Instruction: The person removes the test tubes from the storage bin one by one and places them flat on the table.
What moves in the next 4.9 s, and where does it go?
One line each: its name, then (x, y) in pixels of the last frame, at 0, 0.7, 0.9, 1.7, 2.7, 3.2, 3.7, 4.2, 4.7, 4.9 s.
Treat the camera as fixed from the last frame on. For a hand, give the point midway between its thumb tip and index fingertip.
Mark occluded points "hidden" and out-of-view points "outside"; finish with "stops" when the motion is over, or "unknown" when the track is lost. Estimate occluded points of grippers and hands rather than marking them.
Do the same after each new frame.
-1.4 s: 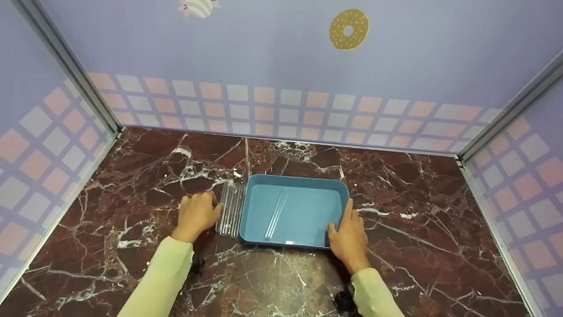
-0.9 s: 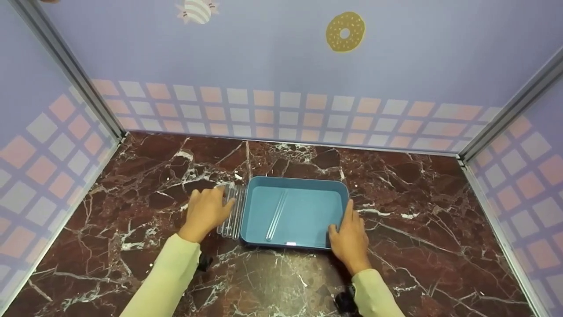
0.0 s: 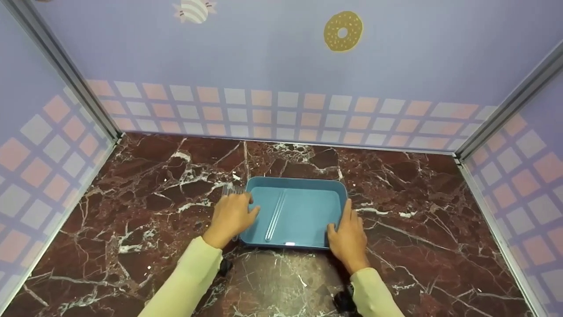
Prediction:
clear test tube: (275, 216) (275, 216) (275, 216) (278, 208) (261, 198) (245, 194) (223, 199) (216, 207) stops
left hand: (253, 203) (269, 215) (271, 217) (268, 215) (254, 210) (239, 204) (218, 210) (212, 209) stops

